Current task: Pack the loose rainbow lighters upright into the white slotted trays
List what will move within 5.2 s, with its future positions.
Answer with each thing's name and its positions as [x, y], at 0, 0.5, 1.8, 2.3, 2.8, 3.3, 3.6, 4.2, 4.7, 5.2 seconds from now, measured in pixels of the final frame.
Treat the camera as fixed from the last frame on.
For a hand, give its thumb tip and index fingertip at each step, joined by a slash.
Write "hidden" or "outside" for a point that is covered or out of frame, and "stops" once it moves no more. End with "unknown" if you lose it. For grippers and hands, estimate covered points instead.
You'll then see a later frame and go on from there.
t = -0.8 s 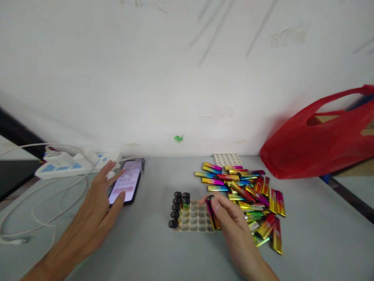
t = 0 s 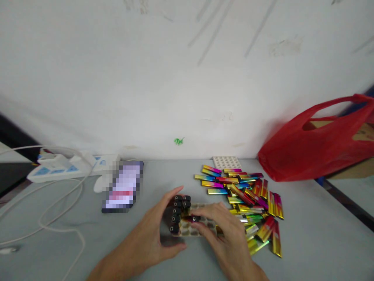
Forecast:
red and gold lighter: [191, 219] [185, 211] [186, 207] stops
blue and gold lighter: [217, 191] [217, 191] [209, 185] [217, 197] [208, 202] [213, 204] [215, 202] [214, 203] [215, 203] [209, 199]
left hand: [181, 245]/[181, 189] [182, 235]/[181, 187] [180, 233]/[179, 187] [177, 228]/[177, 187] stops
right hand: [192, 224]/[190, 216] [196, 221]/[189, 206] [210, 188]/[208, 183] [216, 181]/[206, 196] [210, 187]/[204, 206] [209, 193]/[216, 216] [211, 194]/[216, 215] [210, 191]/[215, 215] [211, 193]/[217, 216] [210, 189]/[206, 202]

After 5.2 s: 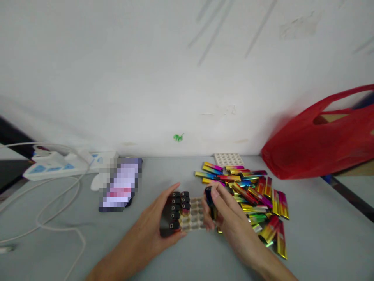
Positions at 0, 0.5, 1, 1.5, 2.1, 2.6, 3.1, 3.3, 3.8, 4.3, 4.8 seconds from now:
blue and gold lighter: [210, 199] [196, 219] [188, 220] [185, 215] stops
magenta and gold lighter: [211, 181] [211, 181] [211, 181] [211, 181] [213, 185] [210, 186] [215, 196] [220, 199] [214, 199] [216, 201] [216, 203]
left hand: [179, 228]/[178, 186] [181, 228]/[178, 186] [181, 229]/[178, 187] [180, 228]/[178, 187] [179, 229]/[178, 187] [179, 228]/[178, 187] [180, 228]/[178, 187] [180, 228]/[179, 187] [180, 229]/[178, 187] [181, 230]/[178, 187] [183, 235]/[179, 187]
right hand: [211, 189]/[207, 202] [193, 215]/[195, 216] [187, 226]/[187, 221] [206, 202]/[201, 198] [223, 191]/[219, 184] [215, 187]/[212, 186] [218, 181]/[214, 187] [220, 181]/[213, 190] [220, 181]/[214, 215] [213, 187]/[218, 215] [211, 189]/[217, 217]

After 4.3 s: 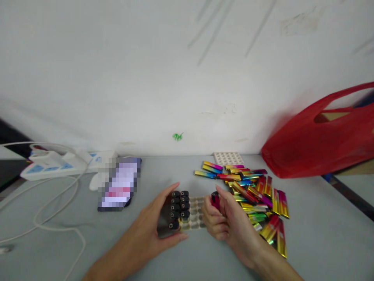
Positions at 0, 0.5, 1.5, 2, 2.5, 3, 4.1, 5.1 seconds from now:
magenta and gold lighter: [215, 201] [214, 203] [218, 203] [217, 201] [218, 200] [207, 206] [187, 226] [184, 224]
left hand: [180, 230]/[177, 187] [182, 235]/[179, 186] [183, 237]/[181, 189] [181, 234]/[180, 189] [180, 231]/[180, 189] [180, 231]/[181, 189] [182, 230]/[181, 189] [178, 230]/[179, 190]
right hand: [212, 187]/[217, 215] [211, 188]/[217, 217] [213, 193]/[221, 218] [213, 188]/[221, 215] [214, 190]/[220, 214] [203, 199]/[201, 209] [186, 236]/[183, 226] [212, 195]/[203, 181]

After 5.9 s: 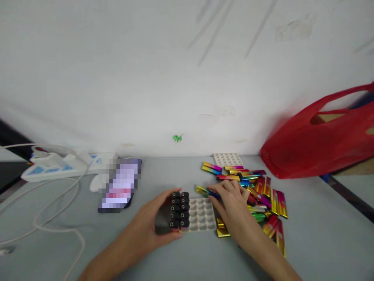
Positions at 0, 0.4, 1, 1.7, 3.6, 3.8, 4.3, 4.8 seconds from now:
blue and gold lighter: [207, 192] [208, 191] [216, 193] [222, 201] [223, 198] stops
right hand: [212, 197]/[206, 192] [211, 192]/[209, 194] [212, 187]/[207, 194] [219, 188]/[225, 214] [220, 183]/[224, 211] [219, 183]/[223, 210] [220, 182]/[224, 210] [221, 186]/[227, 209]

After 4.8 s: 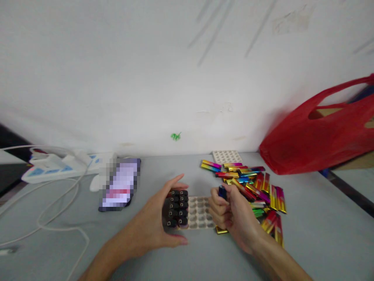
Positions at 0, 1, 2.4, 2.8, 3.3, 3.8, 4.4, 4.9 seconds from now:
blue and gold lighter: [222, 194] [220, 193] [193, 196] stops
red and gold lighter: [227, 175] [227, 175] [227, 175] [227, 175] [217, 183] [211, 189] [218, 195] [217, 195]
left hand: [186, 244]/[182, 178] [183, 232]/[186, 182] [184, 233]/[185, 182] [186, 234]/[187, 181] stops
right hand: [218, 183]/[225, 206] [217, 177]/[220, 204] [202, 201]/[194, 185] [227, 183]/[220, 169] [222, 182]/[213, 174] [208, 184]/[204, 187] [213, 184]/[223, 207] [213, 181]/[221, 207]

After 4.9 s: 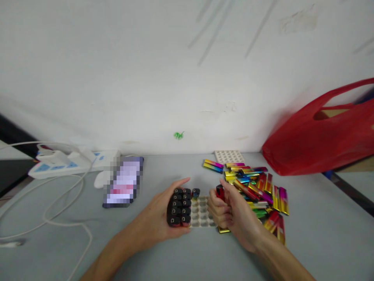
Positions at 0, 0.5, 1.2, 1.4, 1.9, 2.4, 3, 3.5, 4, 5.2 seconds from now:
red and gold lighter: [220, 194] [224, 193] [206, 194] [201, 197] [197, 200] stops
blue and gold lighter: [213, 167] [213, 167] [213, 167] [213, 167] [213, 167] [213, 167] [211, 179] [209, 182] [211, 182] [230, 187]
right hand: [216, 180]/[223, 206] [218, 183]/[226, 203] [204, 195]/[203, 196] [200, 202]/[198, 196] [197, 206]/[194, 201] [220, 184]/[213, 169] [219, 185]/[212, 186] [214, 186]/[211, 183] [215, 180]/[216, 179] [225, 174]/[215, 180]

